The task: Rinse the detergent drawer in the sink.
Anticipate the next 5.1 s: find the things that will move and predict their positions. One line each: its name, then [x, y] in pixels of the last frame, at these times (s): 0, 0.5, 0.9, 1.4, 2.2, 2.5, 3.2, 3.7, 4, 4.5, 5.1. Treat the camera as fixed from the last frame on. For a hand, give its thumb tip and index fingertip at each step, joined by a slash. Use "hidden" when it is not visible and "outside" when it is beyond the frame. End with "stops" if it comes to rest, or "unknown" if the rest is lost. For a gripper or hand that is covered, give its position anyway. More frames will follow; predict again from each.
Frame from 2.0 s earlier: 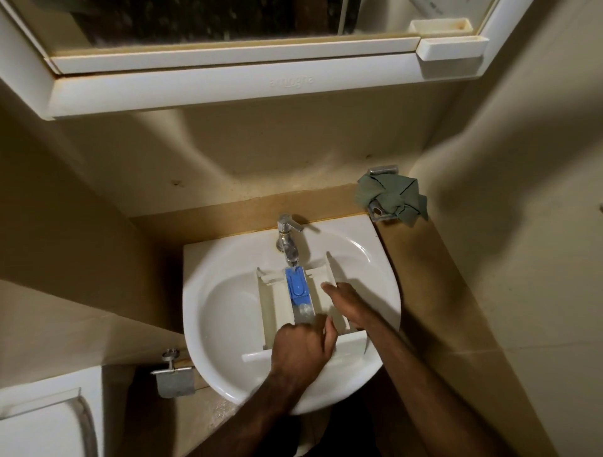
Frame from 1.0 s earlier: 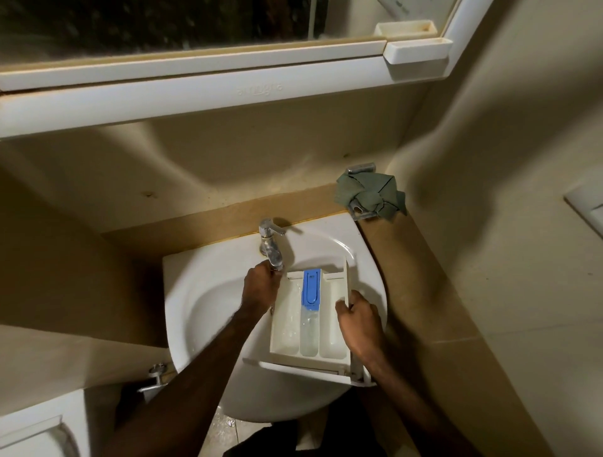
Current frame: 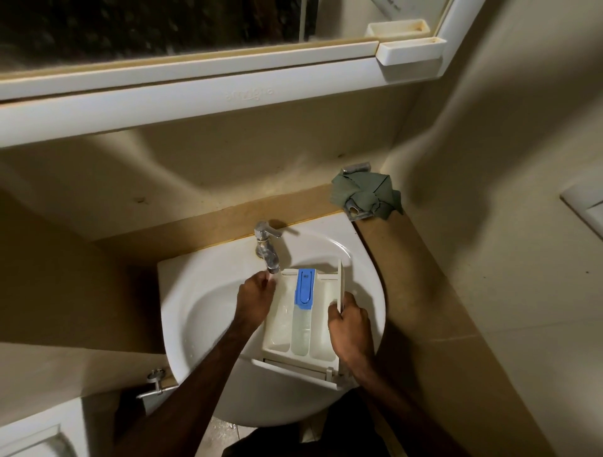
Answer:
white detergent drawer with blue insert: [301, 322] [287, 319] [289, 315] [291, 310] [291, 312] [290, 313] [303, 314] [300, 309] [297, 311] [296, 313] [288, 312]
left hand: [272, 284]/[276, 286] [261, 273]/[254, 282] [287, 300]/[284, 289] [289, 283]/[291, 270] [282, 290]/[285, 277] [286, 295]/[287, 279] [286, 317]/[275, 311] [273, 317]/[274, 302] [287, 331]/[281, 336] [289, 336]/[281, 313] [269, 327]/[274, 312]
right hand: [330, 302]/[333, 299] [321, 300]/[317, 299] [324, 298]/[320, 293] [324, 294]/[320, 287] [324, 295]/[320, 288] [324, 296]/[322, 289] [335, 297]/[337, 290] [332, 295]/[335, 288] [330, 296]/[332, 289] [326, 298]/[327, 291] [320, 299]/[315, 292]

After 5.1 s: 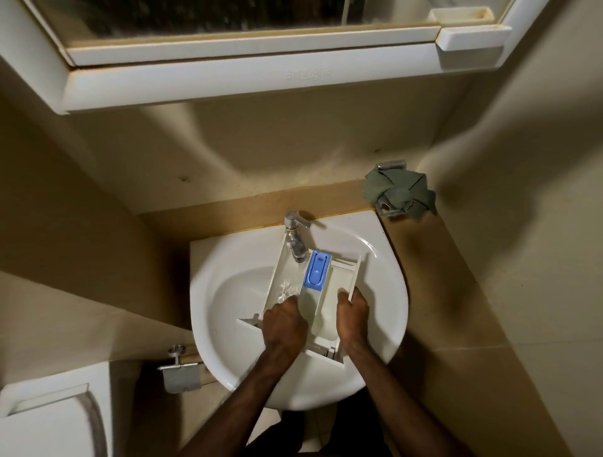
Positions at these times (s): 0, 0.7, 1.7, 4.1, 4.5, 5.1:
white detergent drawer with blue insert: [310, 302] [306, 297] [309, 300] [336, 325] [325, 309] [323, 296]
left hand: [291, 313]/[296, 300] [308, 296]/[302, 275] [295, 306]/[290, 305] [289, 270]/[298, 282] [275, 274]/[288, 281] [258, 280]/[265, 287]
right hand: [342, 293]/[338, 285] [333, 283]/[330, 283] [340, 286]/[335, 286] unknown

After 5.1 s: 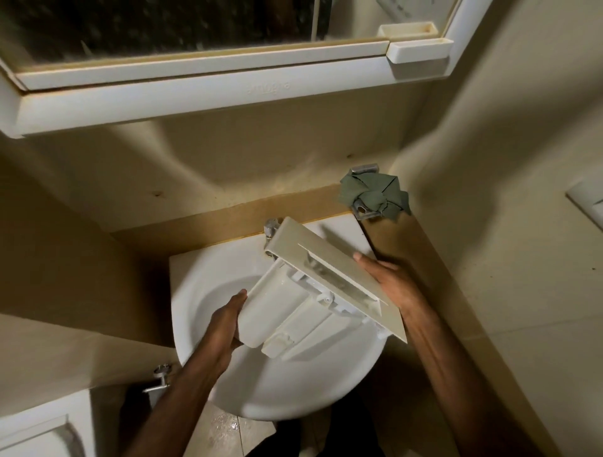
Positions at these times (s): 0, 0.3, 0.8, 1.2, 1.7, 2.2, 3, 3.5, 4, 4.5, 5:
white detergent drawer with blue insert: [306, 302] [281, 295] [268, 303] [266, 307] [271, 331] [277, 316] [282, 309] stops
left hand: [240, 291]/[248, 298] [181, 229]/[168, 211] [285, 321]/[274, 223] [264, 300]/[256, 233] [237, 317]/[228, 296] [249, 310]/[239, 290] [254, 309]/[245, 285] stops
right hand: [351, 257]/[348, 266] [297, 230]/[309, 236] [263, 230]/[276, 226] [291, 207]/[285, 221] [312, 303]/[310, 288] [368, 254]/[317, 253] [297, 290]/[307, 268] [291, 288]/[295, 267] [275, 285]/[292, 267] [271, 332]/[271, 301] [299, 318]/[306, 301]

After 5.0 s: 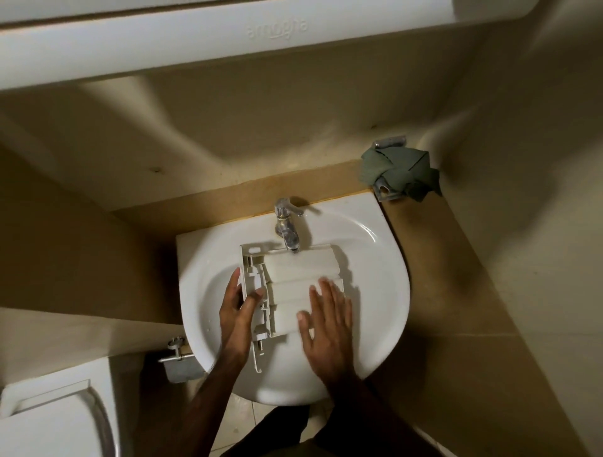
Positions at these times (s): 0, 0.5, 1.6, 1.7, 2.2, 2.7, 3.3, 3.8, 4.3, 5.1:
white detergent drawer with blue insert: [294, 293] [292, 292] [289, 280] [286, 282] [311, 298] [320, 309] [334, 296] stops
left hand: [261, 291]/[252, 266] [260, 293]/[255, 268] [255, 296]/[238, 279] [255, 297]/[237, 280] [274, 302]/[285, 300] [278, 282]/[285, 275] [289, 246]/[293, 263] [290, 258]/[293, 265] [291, 277]/[300, 269] [299, 262]/[303, 269]
right hand: [311, 304]/[319, 287] [297, 320]/[301, 287] [314, 315]/[322, 284] [335, 293]/[356, 269] [348, 281]/[358, 277] [349, 283]/[365, 293] [351, 283]/[381, 283] [347, 268]/[370, 265] [351, 272]/[371, 272] [354, 277]/[365, 282]

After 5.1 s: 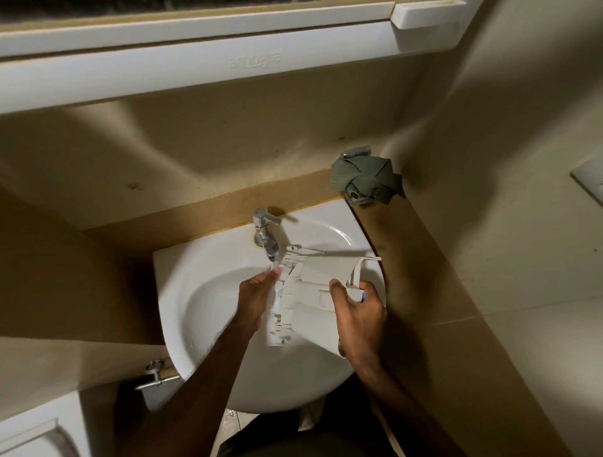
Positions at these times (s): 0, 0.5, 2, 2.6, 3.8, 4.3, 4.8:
white detergent drawer with blue insert: [314, 298] [318, 290] [306, 281] [303, 284] [309, 293] [311, 295] [305, 301]
left hand: [280, 269]/[283, 276] [274, 271]/[279, 279] [275, 257]/[287, 258] [267, 256]/[276, 266] [277, 263]/[270, 268] [268, 259]/[271, 260] [272, 267]/[266, 263]
right hand: [333, 277]/[344, 282] [341, 277]/[346, 280] [328, 292]/[338, 251] [322, 297]/[339, 258] [312, 284]/[338, 255] [309, 280]/[340, 264] [306, 279]/[333, 278]

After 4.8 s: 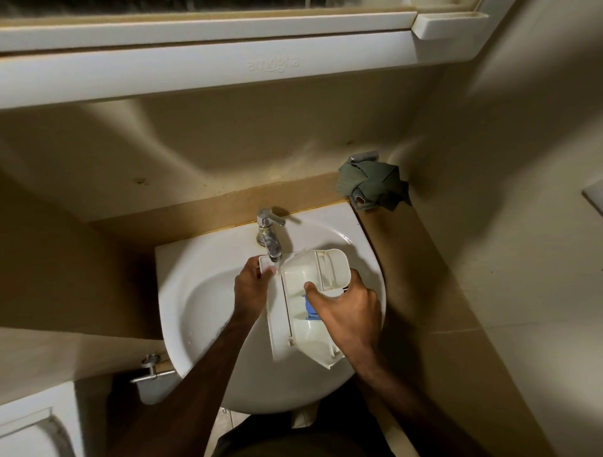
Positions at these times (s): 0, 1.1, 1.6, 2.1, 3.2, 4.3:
white detergent drawer with blue insert: [305, 303] [307, 301] [317, 286] [323, 280] [331, 298] [324, 300]
left hand: [273, 268]/[268, 263] [283, 266]/[275, 277] [278, 279]/[280, 278] [256, 275]/[258, 266] [247, 257]/[261, 239] [286, 270]/[288, 259]
right hand: [308, 282]/[335, 283] [326, 273]/[330, 274] [349, 267]/[352, 273] [360, 270]/[366, 273] [362, 285]/[371, 285] [374, 298]/[365, 276]

